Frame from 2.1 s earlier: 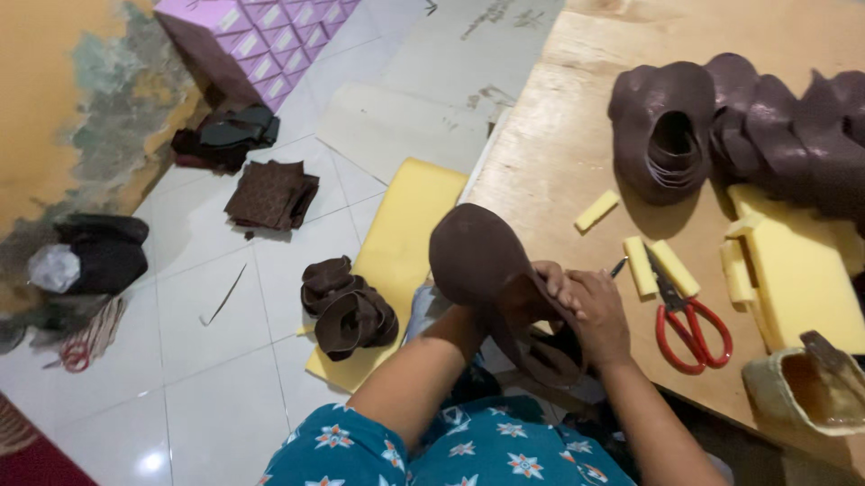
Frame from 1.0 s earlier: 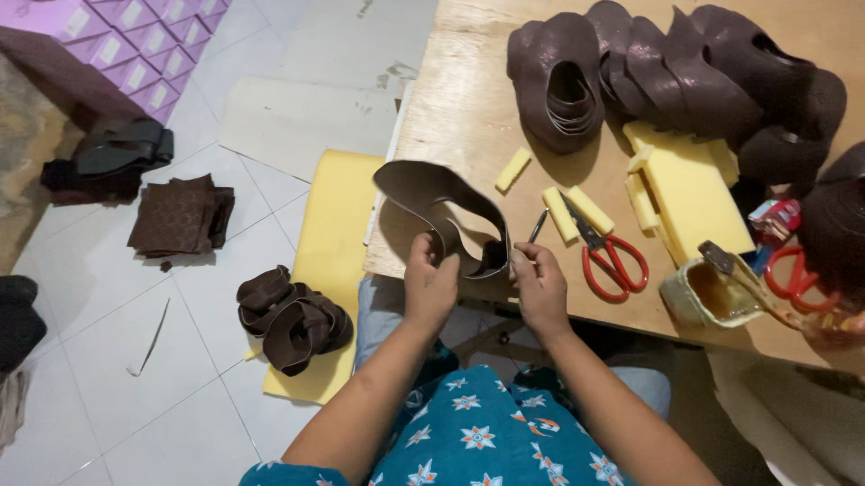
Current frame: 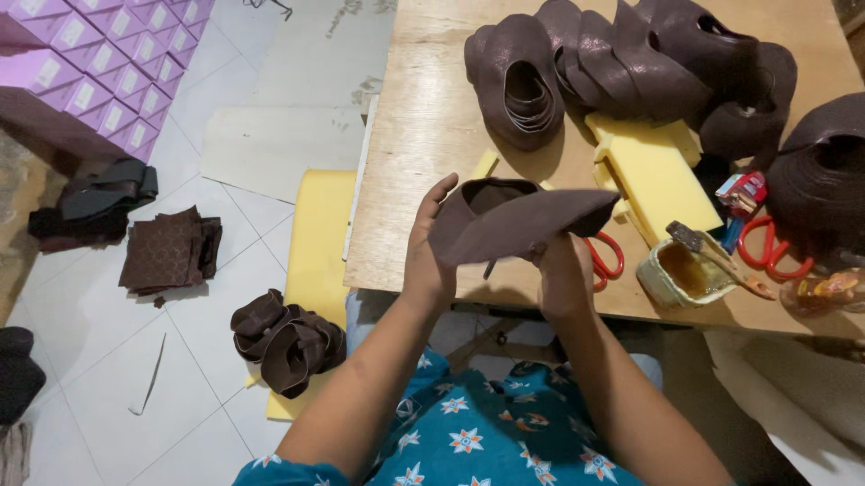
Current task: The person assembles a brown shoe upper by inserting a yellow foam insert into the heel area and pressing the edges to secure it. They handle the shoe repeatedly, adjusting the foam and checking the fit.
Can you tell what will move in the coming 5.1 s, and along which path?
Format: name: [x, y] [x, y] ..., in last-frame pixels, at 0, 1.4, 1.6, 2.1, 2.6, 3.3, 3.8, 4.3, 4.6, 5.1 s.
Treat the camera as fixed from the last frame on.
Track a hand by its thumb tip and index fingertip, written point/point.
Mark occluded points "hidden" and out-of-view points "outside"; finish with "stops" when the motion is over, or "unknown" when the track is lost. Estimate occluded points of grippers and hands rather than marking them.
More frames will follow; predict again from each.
brown leather shoe upper: [514, 223] [469, 165] [477, 167] [487, 170] [490, 162] [488, 156] [408, 153] [427, 205] [422, 200] [461, 207]
red-handled scissors: [601, 252] [523, 285] [500, 278] [496, 268] [496, 267] [497, 265] [553, 249] [587, 221] stops
left hand: [458, 214]/[455, 176] [409, 169]/[413, 148] [419, 168]/[417, 148] [430, 178]/[420, 158] [433, 179]/[422, 159] [421, 177]/[420, 162] [431, 222]/[433, 217] [465, 249]/[445, 246] [488, 264]/[470, 253] [468, 251]/[480, 254]
right hand: [551, 214]/[530, 217] [525, 315]/[521, 302] [517, 300]/[503, 295] [495, 280]/[488, 287] [491, 278]/[493, 291] [492, 284]/[496, 283] [549, 271]/[572, 263] [576, 240]/[608, 241] [557, 230]/[577, 227] [527, 244]/[519, 237]

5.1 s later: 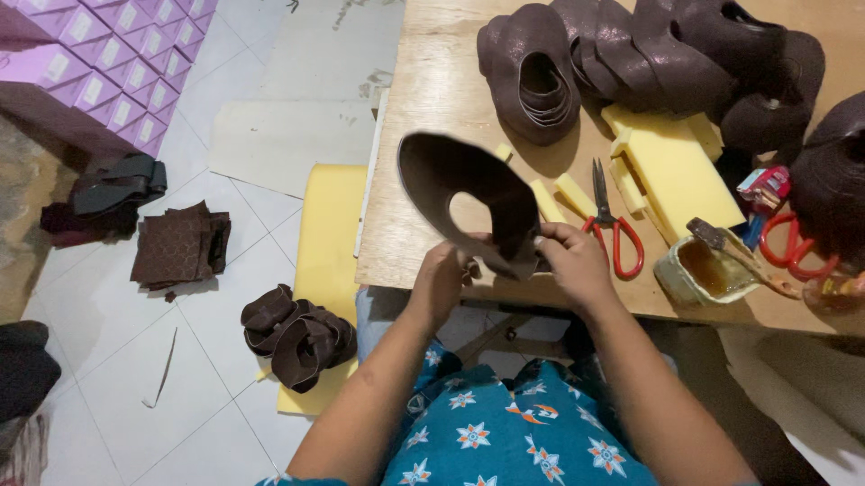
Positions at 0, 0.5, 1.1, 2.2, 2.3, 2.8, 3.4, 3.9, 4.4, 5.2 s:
brown leather shoe upper: [472, 203] [440, 259] [449, 274] [452, 260] [454, 255] [459, 245] [449, 262] [457, 281] [454, 296] [441, 266]
left hand: [480, 247]/[492, 250] [523, 257]/[511, 253] [508, 271]/[508, 239] [505, 261]/[498, 256] [505, 263]/[501, 257] [507, 257]/[491, 263] [506, 241]/[502, 238] [524, 280]/[518, 250] [505, 264]/[494, 260] [478, 278]/[472, 266]
right hand: [538, 240]/[531, 233] [511, 256]/[512, 248] [525, 250]/[521, 232] [517, 256]/[519, 240] [519, 258]/[519, 246] [516, 245]/[520, 241] [515, 261]/[521, 248] [526, 252]/[536, 229] [517, 259]/[526, 233] [550, 218]/[570, 203]

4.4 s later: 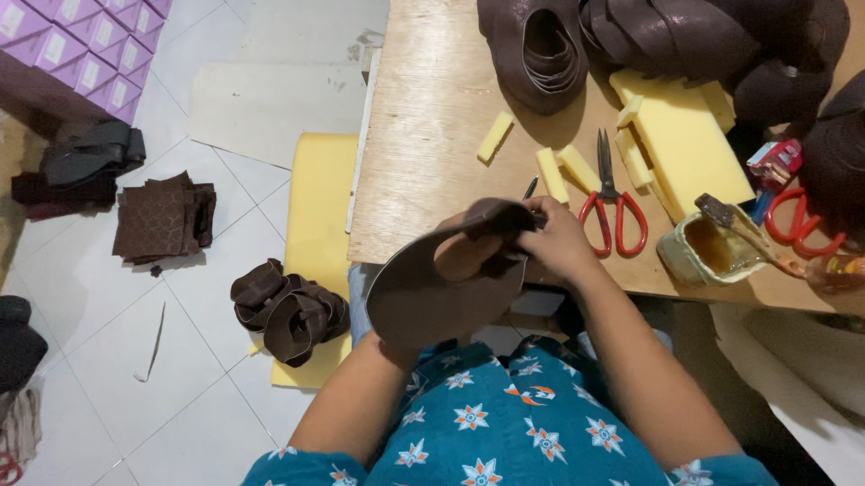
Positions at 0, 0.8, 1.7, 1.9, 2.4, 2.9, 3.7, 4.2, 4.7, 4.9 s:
brown leather shoe upper: [449, 273] [435, 241] [454, 245] [471, 259] [448, 202] [443, 218] [450, 236] [451, 248] [439, 249] [444, 262]
yellow foam strip: [553, 175] [552, 172] [497, 218] [499, 220] [503, 225] [498, 230] hidden hidden [486, 222] hidden
left hand: [502, 240]/[490, 235] [473, 254]/[467, 241] [499, 222]/[497, 237] [482, 224]/[486, 216] [480, 231]/[482, 233] [485, 229]/[471, 233] [490, 237]/[496, 238] [494, 239]/[501, 230] [481, 222]/[481, 214] [495, 240]/[497, 234]
right hand: [514, 235]/[523, 208] [548, 192]/[570, 176] [508, 225]/[512, 214] [505, 230]/[511, 209] [508, 222]/[520, 222] [500, 228]/[511, 226] [497, 228]/[505, 227] [507, 224]/[513, 199] [497, 239]/[511, 232] [500, 243]/[514, 229]

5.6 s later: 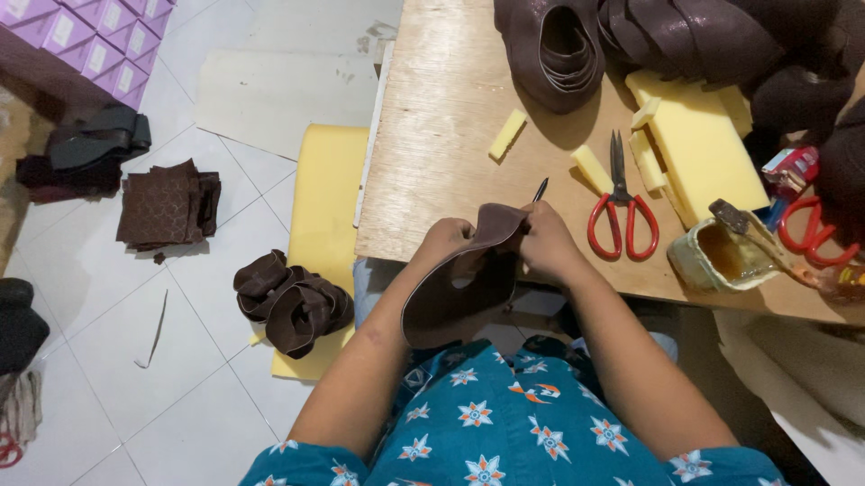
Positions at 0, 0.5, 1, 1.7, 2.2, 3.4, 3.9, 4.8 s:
brown leather shoe upper: [462, 277] [456, 275] [433, 260] [464, 162] [426, 217] [516, 278] [514, 289] [519, 289]
yellow foam strip: hidden hidden [489, 240] [513, 216] [496, 244] hidden hidden hidden
left hand: [486, 240]/[471, 246] [489, 237]/[487, 249] [477, 229]/[494, 238] [529, 286]/[528, 260] [489, 225]/[481, 217] [490, 214]/[493, 194] [508, 223]/[509, 200] [514, 211]/[509, 194]
right hand: [504, 235]/[513, 224] [502, 242]/[516, 229] [508, 236]/[518, 206] [537, 214]/[544, 193] [501, 231]/[504, 217] [525, 211]/[530, 189] [524, 245]/[520, 226] [534, 221]/[532, 196]

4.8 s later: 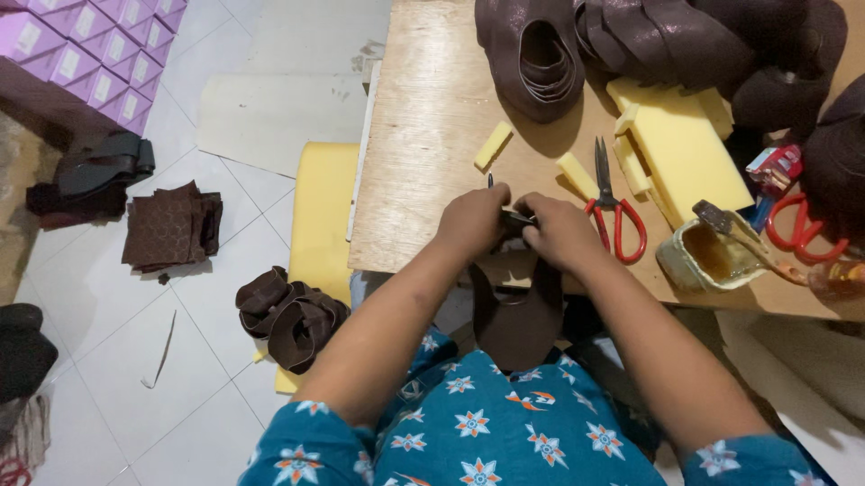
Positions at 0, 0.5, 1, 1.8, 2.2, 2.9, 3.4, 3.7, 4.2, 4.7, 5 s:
brown leather shoe upper: [516, 297] [518, 299] [515, 298] [514, 298] [512, 294] [512, 286] [508, 287] [507, 287] [495, 278] [438, 242] [427, 222]
left hand: [508, 219]/[502, 203] [487, 226]/[491, 212] [495, 238]/[497, 236] [490, 242]/[494, 235] [491, 236]/[496, 226] [494, 221]/[497, 209] [503, 220]/[507, 180] [501, 220]/[501, 187] [506, 192]/[517, 157] [514, 241]/[511, 231] [497, 243]/[500, 229]
right hand: [528, 228]/[525, 204] [514, 228]/[508, 209] [511, 228]/[507, 208] [524, 233]/[526, 214] [527, 225]/[532, 203] [521, 227]/[528, 217] [522, 218]/[538, 213] [523, 217]/[539, 210] [528, 210]/[532, 199] [523, 229]/[526, 219] [507, 243]/[506, 243]

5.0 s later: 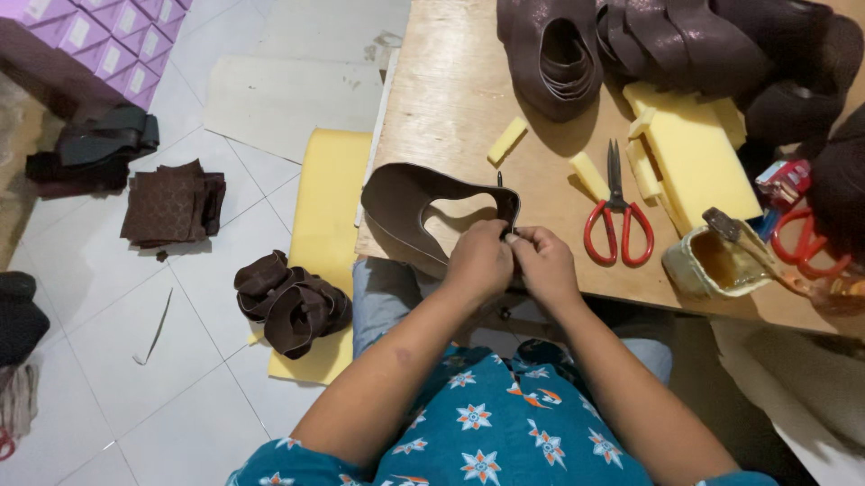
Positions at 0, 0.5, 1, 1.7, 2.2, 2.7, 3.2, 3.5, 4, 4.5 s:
brown leather shoe upper: [432, 213] [439, 206] [444, 209] [449, 218] [442, 223] [451, 222] [453, 225] [454, 226] stops
black pen: [499, 178] [499, 178] [499, 178] [499, 178] [499, 178] [533, 203] [492, 222] [497, 222] [493, 222] [502, 218]
left hand: [502, 239]/[505, 225] [518, 201]/[509, 207] [521, 210]/[515, 213] [526, 227]/[520, 223] [499, 214]/[491, 224] [514, 217]/[508, 226] [522, 220]/[514, 227] [520, 224]/[514, 226] stops
right hand: [511, 240]/[509, 241] [526, 242]/[525, 238] [531, 218]/[539, 203] [537, 232]/[538, 204] [526, 188]/[530, 178] [551, 182]/[556, 169] [531, 219]/[533, 205] [532, 222]/[534, 210] [531, 225]/[532, 213] [540, 224]/[545, 214]

